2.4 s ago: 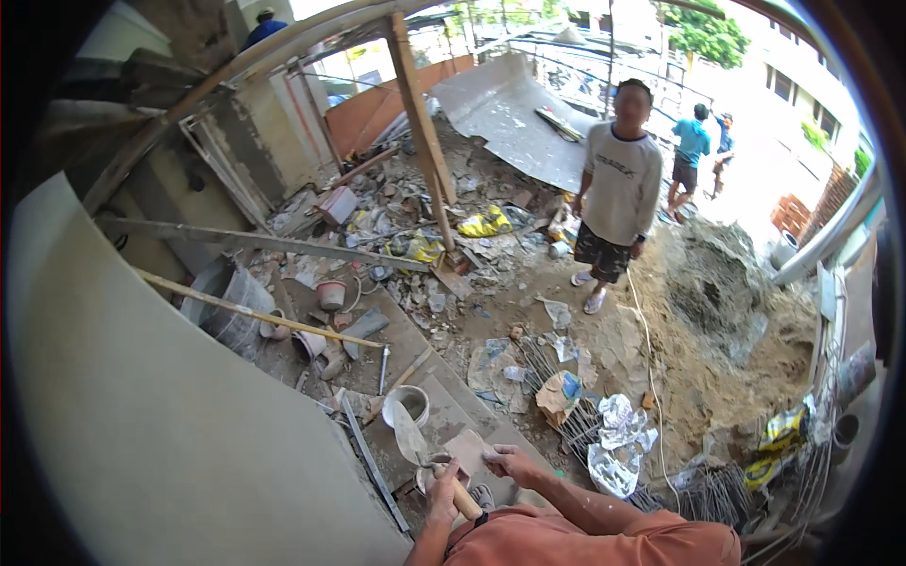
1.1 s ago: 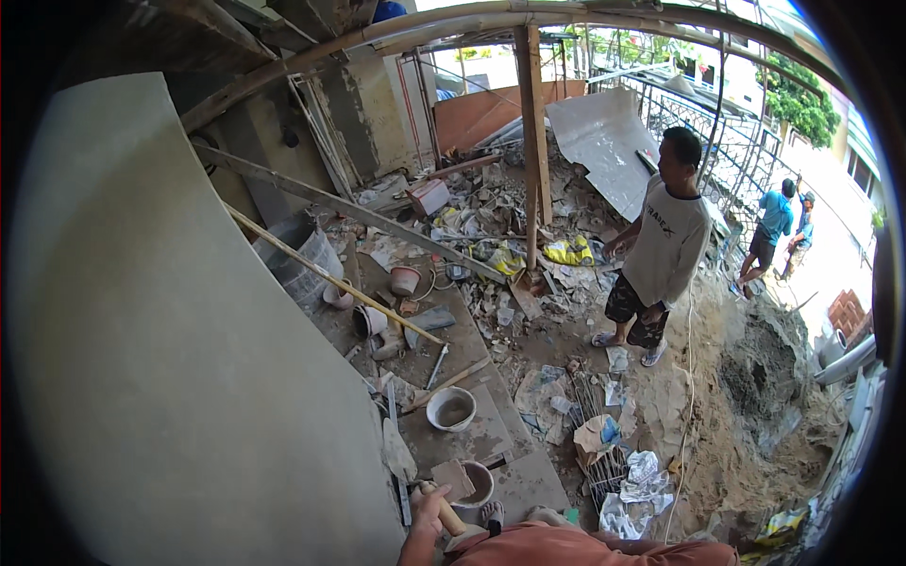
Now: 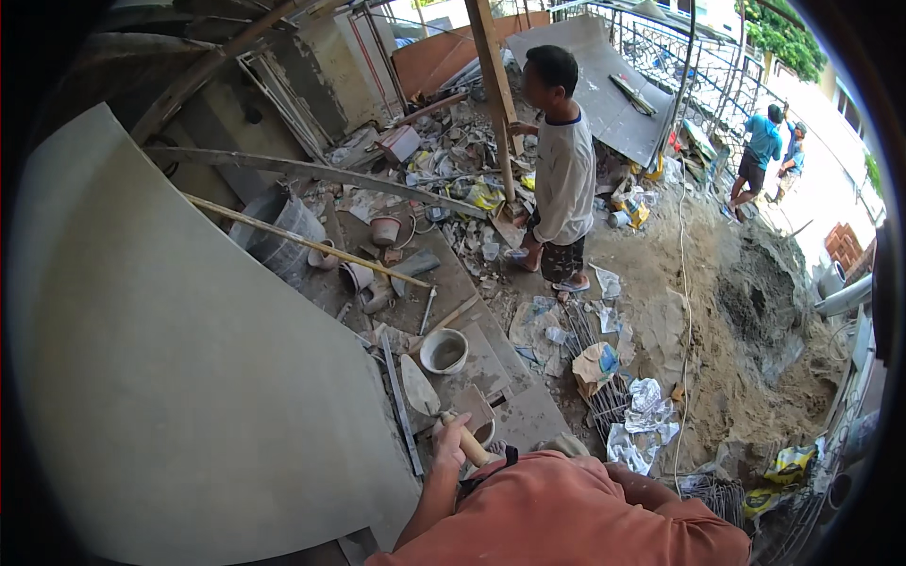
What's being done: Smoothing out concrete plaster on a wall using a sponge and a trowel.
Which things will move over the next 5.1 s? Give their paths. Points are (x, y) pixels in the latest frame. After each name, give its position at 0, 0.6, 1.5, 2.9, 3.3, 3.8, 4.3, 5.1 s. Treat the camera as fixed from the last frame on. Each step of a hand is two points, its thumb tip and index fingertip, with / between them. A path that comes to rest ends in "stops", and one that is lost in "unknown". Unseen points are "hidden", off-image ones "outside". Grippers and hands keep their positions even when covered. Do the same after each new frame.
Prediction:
steel trowel with wooden handle: (436, 412) (415, 433) (447, 427) (480, 463) (480, 467) (492, 475) (496, 474) (506, 481)
green sponge: hidden hidden hidden (536, 433) (536, 433) (595, 457) (571, 437) (472, 433)
small square of brown paper: (471, 408) (448, 418) (480, 428) (482, 369) (476, 363) stops
left hand: (468, 410)/(455, 409) (444, 421)/(434, 423) (479, 433)/(467, 427) (493, 459)/(500, 459) (488, 462)/(493, 462) (503, 480)/(506, 475) (506, 476)/(511, 471) (513, 478)/(519, 473)
right hand: (594, 479)/(593, 476) (547, 407)/(545, 405) (492, 432)/(487, 431) (495, 377)/(498, 375) (522, 455)/(524, 453) (600, 455)/(608, 452) (564, 439)/(583, 430) (487, 438)/(474, 427)

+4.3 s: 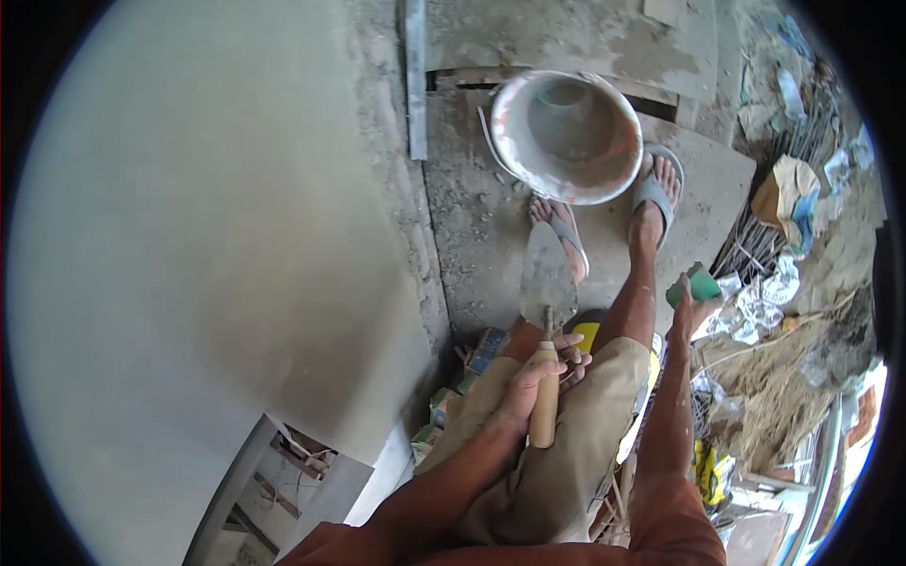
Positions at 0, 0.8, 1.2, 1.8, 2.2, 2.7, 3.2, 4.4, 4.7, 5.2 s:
steel trowel with wooden handle: (548, 323) (556, 341) (562, 335) (568, 330) (538, 341) (477, 426) (526, 449) (530, 510) stops
green sponge: (694, 287) (549, 137) (549, 134) (578, 127) (632, 115) hidden (423, 145) (360, 466) stops
left hand: (562, 363)/(578, 335) (571, 371)/(587, 344) (580, 367)/(597, 340) (588, 361)/(603, 337) (568, 364)/(572, 345) (493, 427)/(494, 411) (529, 442)/(530, 432) (517, 499)/(518, 493) stops
right hand: (683, 273)/(710, 279) (572, 159)/(558, 120) (565, 143)/(555, 109) (568, 119)/(580, 94) (640, 79)/(627, 88) unknown

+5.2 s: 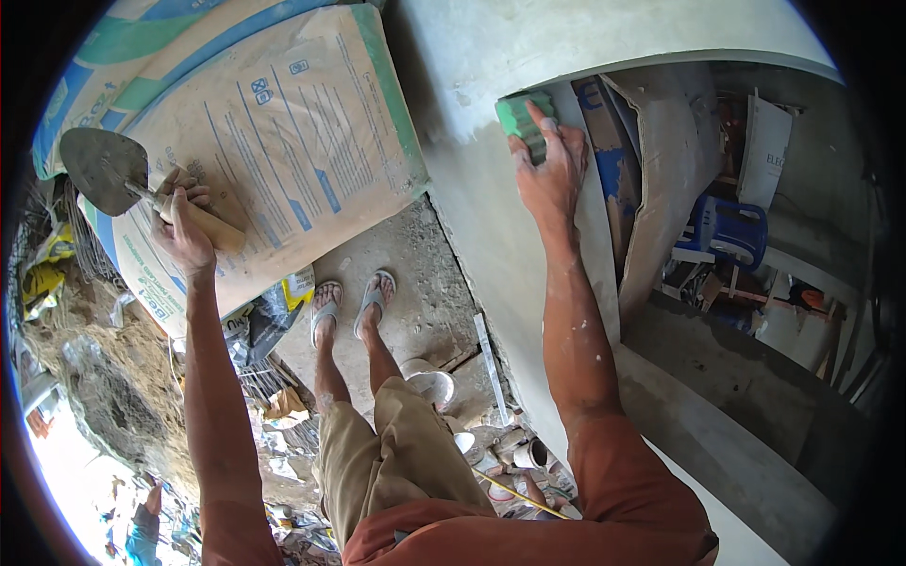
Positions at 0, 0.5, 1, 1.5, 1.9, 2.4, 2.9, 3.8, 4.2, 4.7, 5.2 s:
green sponge: (527, 122) (529, 121) (550, 159) (555, 187) (541, 165) (545, 181) (558, 212) (578, 118) (578, 115) (551, 114) (580, 104)
right hand: (521, 142)/(537, 108) (523, 141)/(538, 107) (537, 177)/(555, 143) (547, 202)/(566, 167) (532, 193)/(548, 155) (539, 208)/(552, 169) (551, 236)/(564, 199) (568, 139)/(581, 107) (563, 131)/(578, 100) (546, 124)/(562, 95) (565, 114)/(581, 89)

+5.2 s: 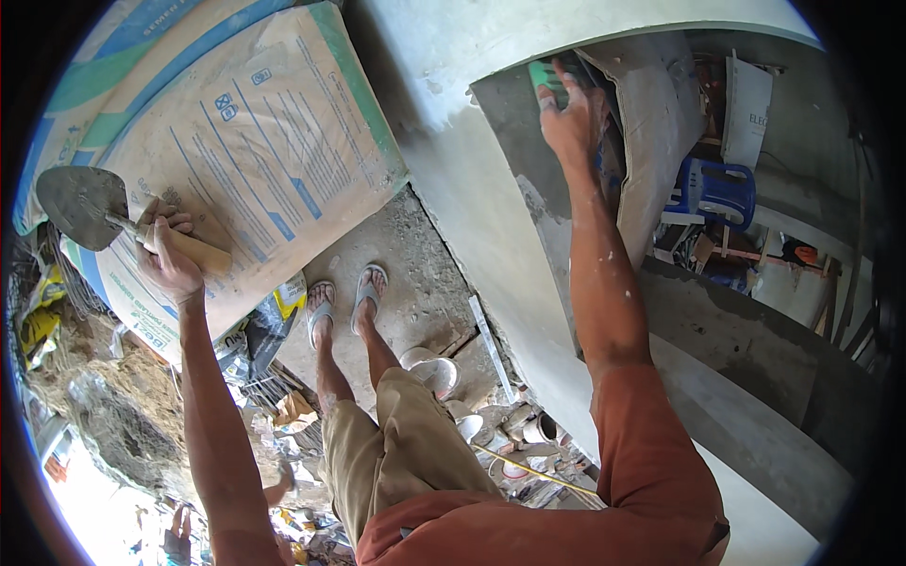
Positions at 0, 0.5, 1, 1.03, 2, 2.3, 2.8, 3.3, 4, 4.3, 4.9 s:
steel trowel with wooden handle: (120, 222) (117, 226) (120, 224) (119, 225) (164, 182) (138, 216) (121, 225) stops
green sponge: (552, 79) (530, 100) (551, 80) (550, 91) (598, 100) (579, 198) (567, 168) (571, 166) (577, 215) (541, 119) (558, 131)
left hand: (157, 218)/(156, 199) (155, 221)/(155, 201) (157, 220)/(156, 200) (157, 221)/(156, 201) (185, 202)/(176, 197) (176, 212)/(174, 201) (158, 218)/(158, 200) (156, 217)/(156, 199) (159, 220)/(157, 201) (158, 218)/(156, 199) (150, 218)/(150, 201)
right hand: (537, 91)/(552, 64) (526, 104)/(541, 75) (543, 96)/(558, 71) (544, 102)/(558, 76) (574, 120)/(574, 101) (572, 198)/(588, 179) (561, 179)/(580, 146) (569, 180)/(589, 148) (570, 218)/(591, 188) (539, 147)/(554, 113) (553, 154)/(570, 123)

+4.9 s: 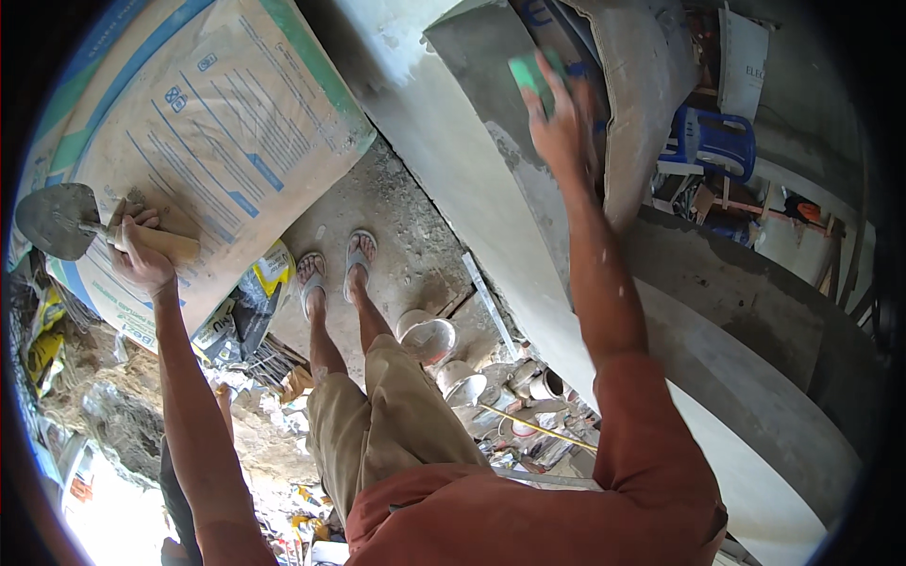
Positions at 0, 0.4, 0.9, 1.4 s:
green sponge: (535, 75) (507, 124) (516, 117) (558, 321)
right hand: (532, 100)/(547, 66) (510, 160)/(518, 120) (518, 152)/(534, 112) (545, 327)/(576, 311)

